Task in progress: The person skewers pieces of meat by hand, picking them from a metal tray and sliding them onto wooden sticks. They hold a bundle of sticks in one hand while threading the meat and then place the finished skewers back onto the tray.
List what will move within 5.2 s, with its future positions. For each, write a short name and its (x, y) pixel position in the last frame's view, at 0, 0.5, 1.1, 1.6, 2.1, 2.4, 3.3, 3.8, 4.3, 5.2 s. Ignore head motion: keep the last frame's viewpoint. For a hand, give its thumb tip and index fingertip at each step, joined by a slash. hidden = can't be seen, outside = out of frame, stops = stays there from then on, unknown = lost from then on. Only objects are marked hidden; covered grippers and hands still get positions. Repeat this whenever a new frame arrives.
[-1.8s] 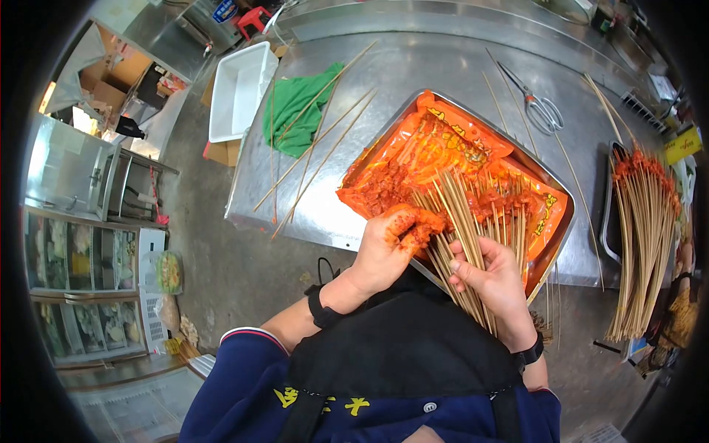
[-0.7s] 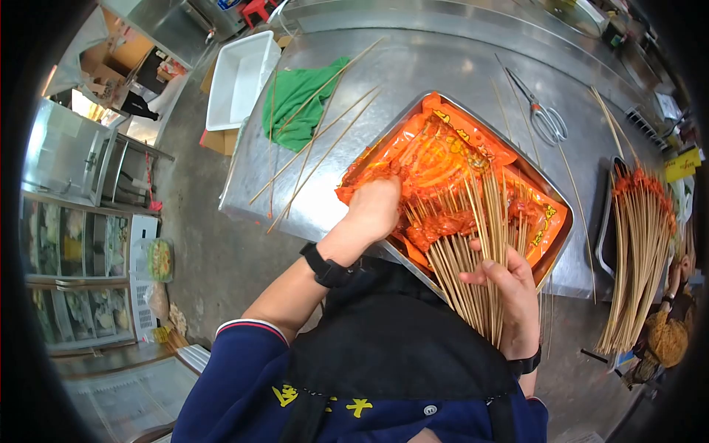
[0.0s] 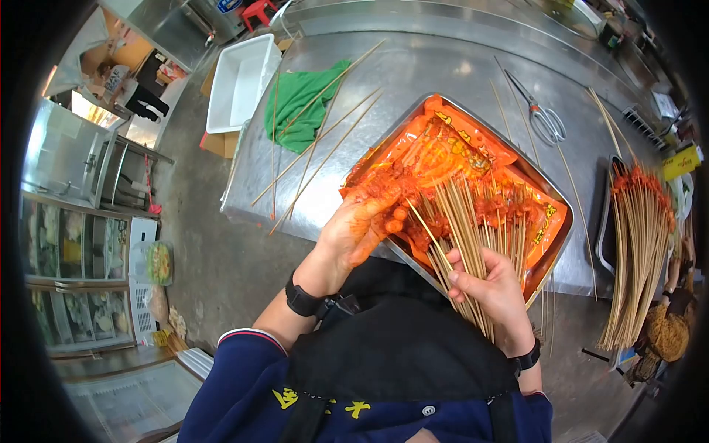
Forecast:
bundle of wooden sticks: (469, 248) (469, 248) (479, 247) (502, 246) (499, 245) (491, 247) (476, 248) (470, 250) (470, 249) (484, 248)
marinated meat piece: (390, 190) (414, 205) (440, 227) hidden hidden hidden hidden hidden hidden hidden
marinated meat piece: hidden hidden hidden hidden hidden (395, 184) (383, 184) (392, 194) (393, 187) (443, 223)
wooden skewer: (448, 262) (456, 273) (464, 275) hidden hidden hidden hidden hidden hidden hidden
wooden skewer: hidden hidden hidden hidden hidden hidden (450, 256) (447, 261) (449, 262) (468, 272)
left hand: (388, 191)/(402, 173) (413, 213)/(420, 201) (438, 230)/(442, 219) (396, 209)/(408, 192) (398, 203)/(403, 193) (391, 201)/(399, 187) (384, 181)/(395, 175) (392, 194)/(400, 179) (394, 185)/(399, 168) (433, 230)/(434, 221)
right hand: (453, 274)/(450, 257) (456, 272)/(453, 256) (464, 272)/(458, 261) (493, 253)/(485, 247) (489, 254)/(481, 248) (483, 260)/(472, 249) (457, 274)/(456, 255) (453, 275)/(452, 260) (453, 275)/(453, 261) (468, 265)/(466, 249)

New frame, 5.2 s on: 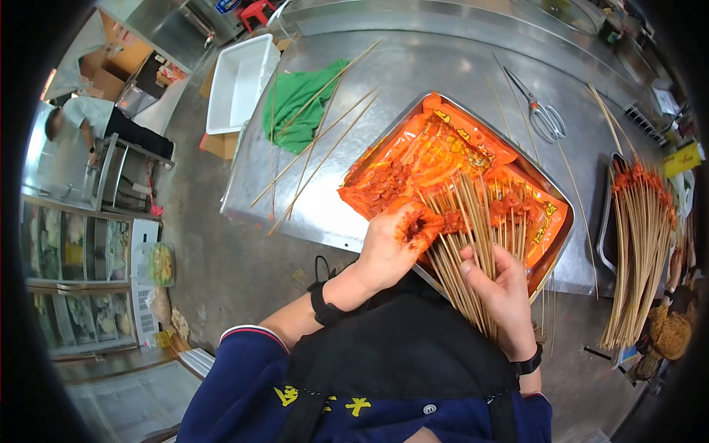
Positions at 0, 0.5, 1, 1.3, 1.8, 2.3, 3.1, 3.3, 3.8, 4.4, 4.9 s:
bundle of wooden sticks: (482, 248) (482, 247) (479, 248) (476, 246) (471, 248) (468, 251) (467, 250) (471, 247) (488, 245) (483, 246) (463, 249)
marinated meat piece: hidden hidden hidden (394, 175) (387, 187) (393, 188) (421, 224) (431, 226) hidden hidden hidden
wooden skewer: hidden hidden hidden hidden (449, 258) (447, 261) (452, 274) (455, 273) hidden hidden hidden
left hand: (430, 230)/(432, 221) (372, 190)/(379, 177) (379, 197)/(384, 183) (393, 201)/(394, 187) (384, 189)/(396, 177) (390, 188)/(399, 172) (413, 223)/(424, 217) (420, 224)/(428, 219) (400, 188)/(405, 179) (385, 193)/(388, 185) (385, 187)/(395, 171)
right hand: (466, 265)/(464, 249) (480, 252)/(463, 243) (473, 256)/(457, 246) (470, 260)/(456, 247) (452, 269)/(451, 251) (448, 273)/(447, 256) (450, 273)/(448, 256) (454, 269)/(453, 252) (479, 252)/(462, 244) (477, 257)/(462, 249) (456, 260)/(450, 239)

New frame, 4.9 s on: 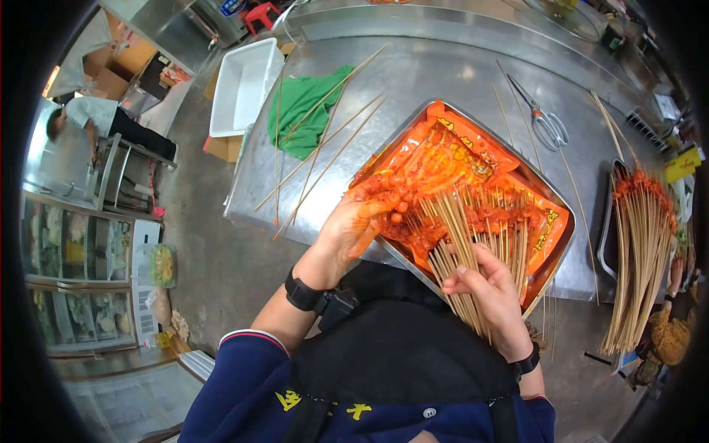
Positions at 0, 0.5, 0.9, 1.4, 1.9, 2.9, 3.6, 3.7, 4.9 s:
bundle of wooden sticks: (466, 256) (464, 259) (464, 258) (471, 257) (485, 256) (467, 258) (467, 256) (468, 256) (481, 253)
marinated meat piece: (390, 198) (399, 201) (409, 207) (438, 236) hidden hidden hidden hidden hidden
marinated meat piece: hidden hidden hidden hidden (368, 188) (398, 196) (410, 204) (414, 208) hidden
wooden skewer: hidden (450, 269) (452, 273) (462, 282) hidden hidden hidden hidden hidden
left hand: (390, 195)/(400, 179) (391, 197)/(404, 181) (403, 205)/(412, 191) (435, 234)/(440, 232) (389, 200)/(393, 194) (391, 192)/(401, 181) (407, 205)/(414, 187) (410, 209)/(416, 193) (383, 193)/(385, 185)
right hand: (459, 268)/(453, 246) (452, 275)/(450, 259) (453, 275)/(448, 259) (458, 269)/(457, 254) (480, 261)/(468, 248) (450, 277)/(451, 261) (454, 275)/(451, 261) (455, 275)/(452, 261) (479, 259)/(463, 246)

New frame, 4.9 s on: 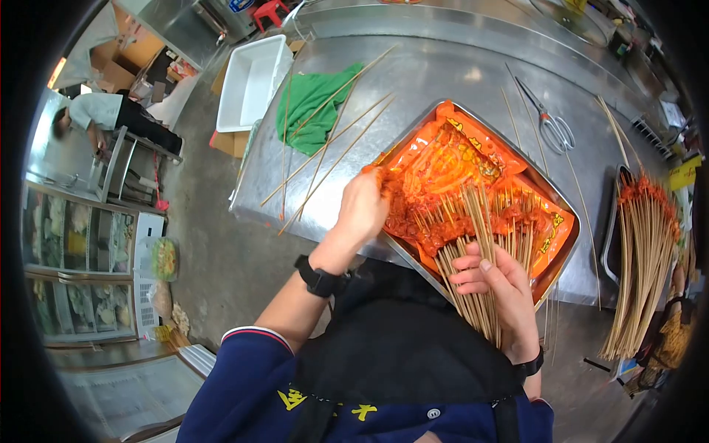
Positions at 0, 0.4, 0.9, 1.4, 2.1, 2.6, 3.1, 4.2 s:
bundle of wooden sticks: (487, 254) (484, 258) (479, 257) (474, 259) (475, 260) (485, 256) (494, 252) (478, 257)
marinated meat piece: hidden hidden (398, 179) (402, 194) (427, 218) (448, 228) (446, 227) hidden
wooden skewer: hidden hidden hidden (457, 265) (462, 276) (472, 277) (472, 278) hidden
left hand: (391, 191)/(394, 183) (387, 196)/(388, 188) (402, 193)/(398, 180) (405, 187)/(414, 175) (424, 216)/(432, 201) (441, 231)/(447, 222) (448, 227)/(454, 217) (400, 197)/(409, 187)
right hand: (486, 259)/(470, 246) (482, 259)/(466, 249) (479, 264)/(465, 251) (460, 274)/(462, 262) (459, 273)/(460, 263) (472, 271)/(473, 262) (484, 270)/(479, 257) (473, 269)/(463, 249)

